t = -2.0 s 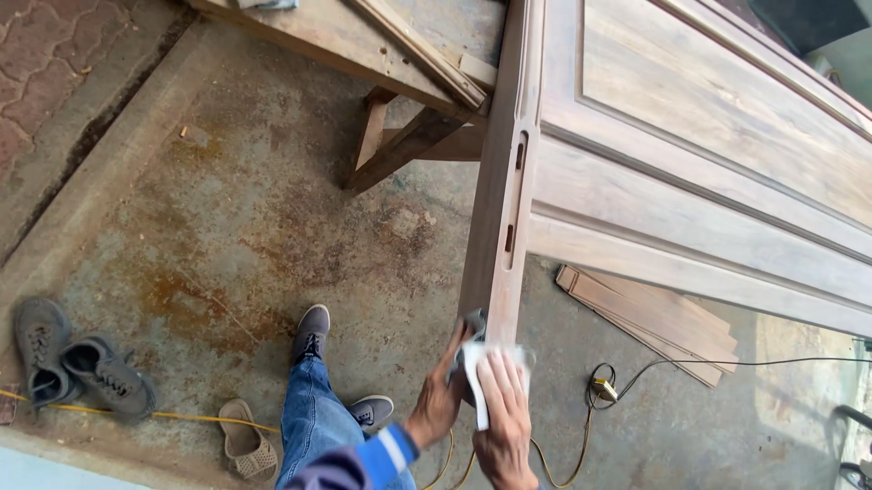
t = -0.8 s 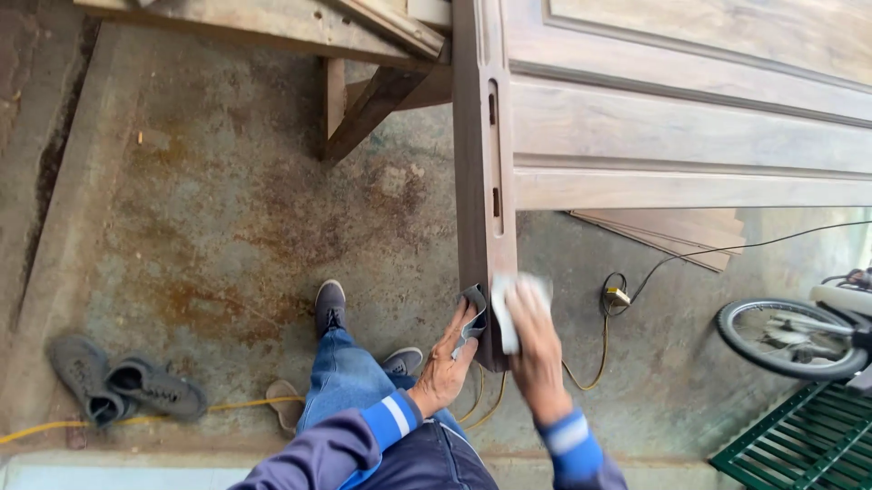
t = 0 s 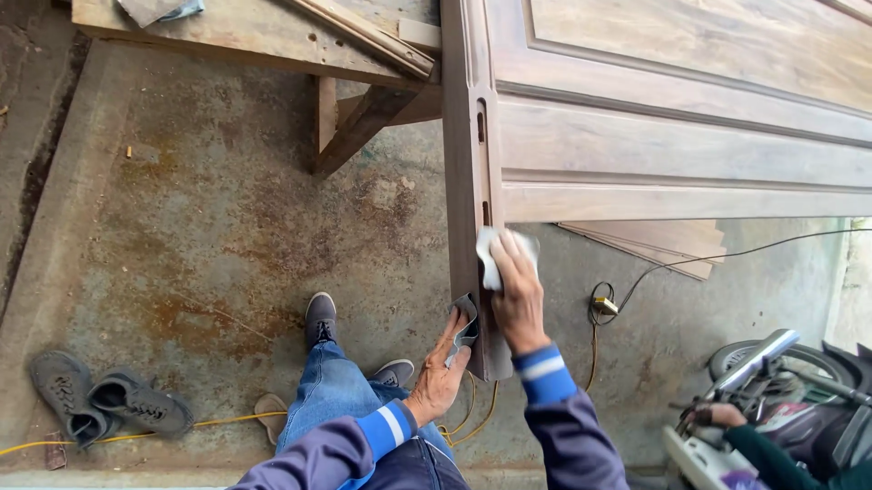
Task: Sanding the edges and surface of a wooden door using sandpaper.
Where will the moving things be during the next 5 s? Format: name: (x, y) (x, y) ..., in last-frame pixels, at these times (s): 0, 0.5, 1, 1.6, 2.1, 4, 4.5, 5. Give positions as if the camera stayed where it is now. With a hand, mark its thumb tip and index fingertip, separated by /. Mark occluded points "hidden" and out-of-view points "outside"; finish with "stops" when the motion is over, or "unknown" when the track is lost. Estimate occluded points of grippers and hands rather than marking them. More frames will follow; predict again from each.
white sandpaper sheet: (505, 256) (500, 275) (504, 273) (512, 231) (480, 188) hidden hidden (527, 322)
blue-grey sandpaper sheet: (463, 325) (462, 327) (463, 324) (469, 317) (467, 311) (451, 58) (459, 88) (452, 142)
left hand: (468, 351)/(464, 316) (468, 344)/(462, 310) (469, 339)/(462, 306) (479, 340)/(458, 295) (471, 343)/(457, 301) (465, 77)/(452, 53) (466, 95)/(455, 73) (462, 152)/(452, 136)
right hand: (506, 292)/(497, 254) (494, 311)/(490, 274) (502, 311)/(492, 269) (509, 265)/(498, 222) (482, 218)/(471, 176) unknown

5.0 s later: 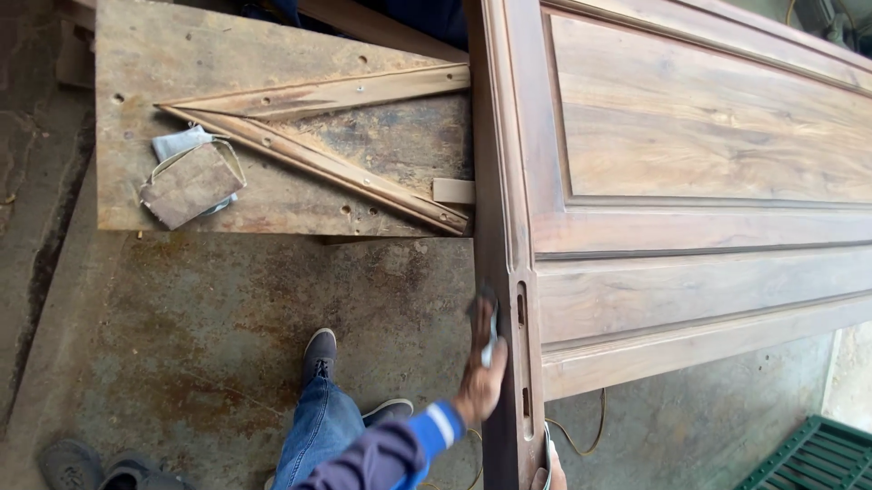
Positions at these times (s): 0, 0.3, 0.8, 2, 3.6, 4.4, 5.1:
white sandpaper sheet: (548, 449) (541, 464) (538, 454) (567, 347) outside hidden (355, 333)
blue-grey sandpaper sheet: (488, 324) (476, 251) (491, 381) (583, 120) (573, 119) (448, 29) (527, 160)
left hand: (501, 349)/(486, 306) (490, 276)/(481, 242) (500, 409)/(486, 364) (563, 155)/(606, 101) (556, 143)/(587, 129) (422, 64)/(457, 33) (494, 145)/(532, 170)
right hand: outside/(547, 464) (539, 477)/(544, 447) (529, 474)/(533, 445) (522, 353)/(552, 311) outside unknown

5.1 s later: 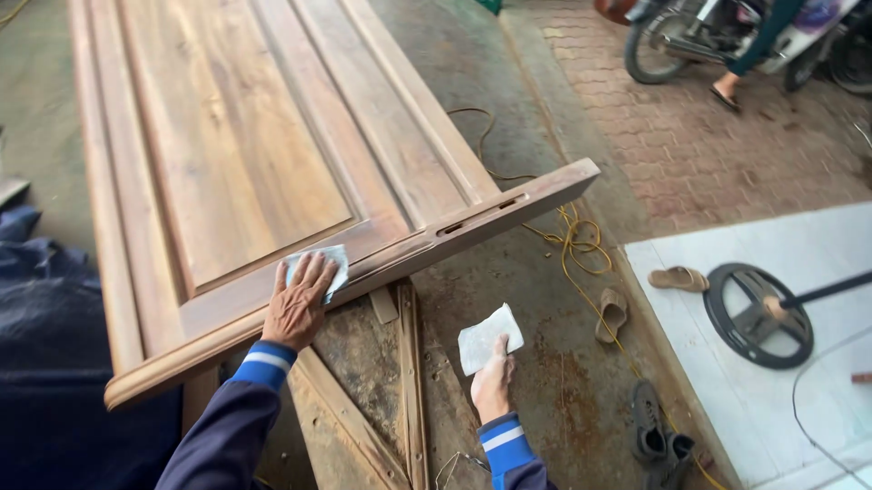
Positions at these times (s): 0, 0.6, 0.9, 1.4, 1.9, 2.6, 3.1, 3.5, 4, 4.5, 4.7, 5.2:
white sandpaper sheet: (489, 338) (458, 305) (418, 282) (502, 210) (525, 200) (488, 226) (524, 197) (531, 192) (507, 203) (556, 177) (511, 208) (565, 164)
blue-grey sandpaper sheet: (317, 271) (352, 242) (361, 241) (367, 228) (370, 231) (359, 260) (360, 264) (369, 252) (374, 250) (376, 246) (382, 241) (383, 239)
left hand: (316, 301)/(325, 264) (350, 273)/(366, 243) (364, 265)/(378, 236) (364, 255)/(381, 223) (366, 260)/(384, 226) (365, 276)/(366, 263) (364, 284)/(368, 268) (374, 268)/(377, 254) (367, 273)/(388, 242) (366, 271)/(393, 236) (373, 265)/(396, 231) (373, 261)/(396, 228)
right hand: (506, 337)/(496, 333) (472, 307)/(467, 308) (426, 279)/(425, 289) (488, 207)/(488, 227) (514, 199)/(516, 214) (494, 215)/(494, 225) (525, 190)/(533, 193) (533, 183)/(538, 191) (517, 197)/(507, 185) (545, 188)/(535, 179) (518, 204)/(504, 195) (554, 175)/(537, 166)

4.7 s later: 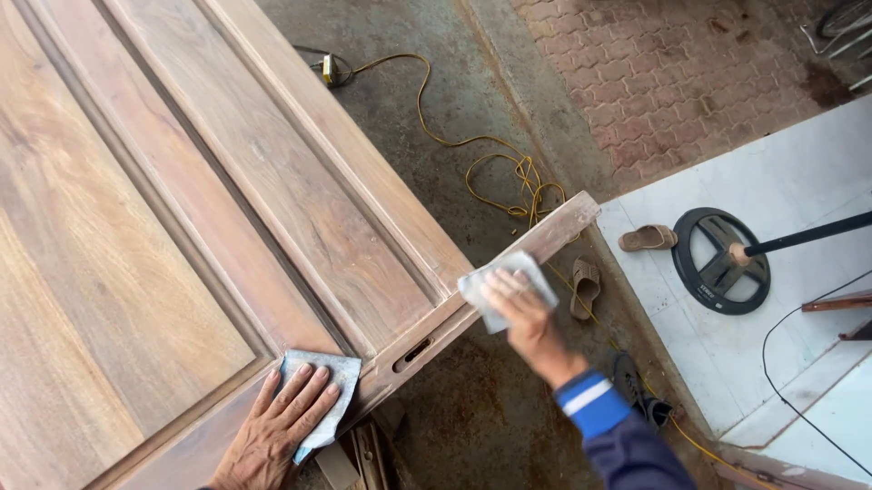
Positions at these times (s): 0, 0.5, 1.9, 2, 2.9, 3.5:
white sandpaper sheet: (505, 289) (585, 217) (475, 325) (379, 400) (396, 388) (371, 414)
blue-grey sandpaper sheet: (320, 395) (321, 394) (293, 380) (292, 369) (289, 370) (327, 376)
left hand: (315, 432)/(337, 378) (312, 432)/(336, 378) (294, 422)/(298, 367) (296, 414)/(298, 362) (290, 414)/(295, 362) (332, 413)/(343, 360)
right hand: (515, 280)/(493, 269) (569, 235)/(540, 220) (468, 342)/(447, 323) (388, 400)/(366, 389) (413, 386)/(392, 365) (400, 383)/(397, 386)

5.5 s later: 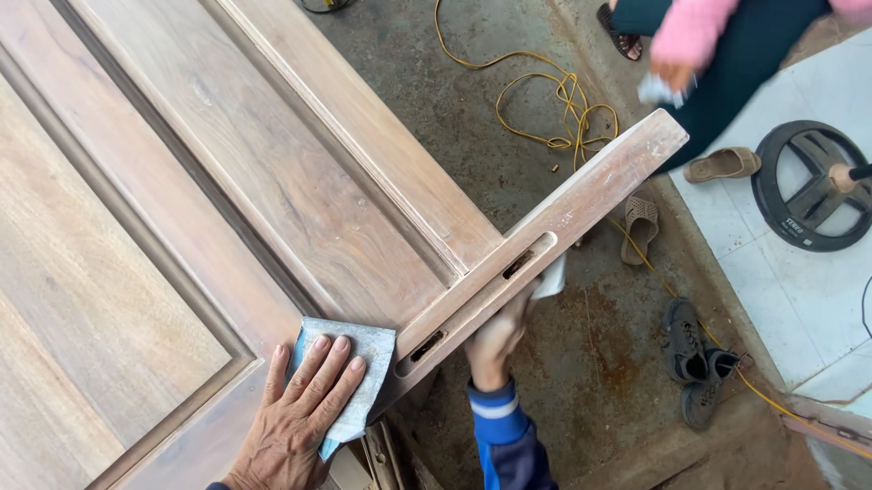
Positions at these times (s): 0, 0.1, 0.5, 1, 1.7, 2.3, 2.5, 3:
white sandpaper sheet: (549, 279) (612, 234) (556, 296) (594, 277) (680, 201) (636, 207) (553, 278) (611, 246)
left hand: (347, 427)/(360, 358) (352, 430)/(361, 361) (355, 426)/(367, 359) (366, 425)/(375, 356) (362, 418)/(371, 356) (358, 421)/(365, 360) (358, 424)/(364, 362) (347, 416)/(362, 365)
right hand: (522, 261)/(552, 251) (600, 239)/(595, 215) (558, 294)/(580, 256) (575, 285)/(599, 259) (620, 252)/(626, 226) (598, 243)/(591, 244) (584, 254)/(587, 246) (615, 240)/(621, 220)

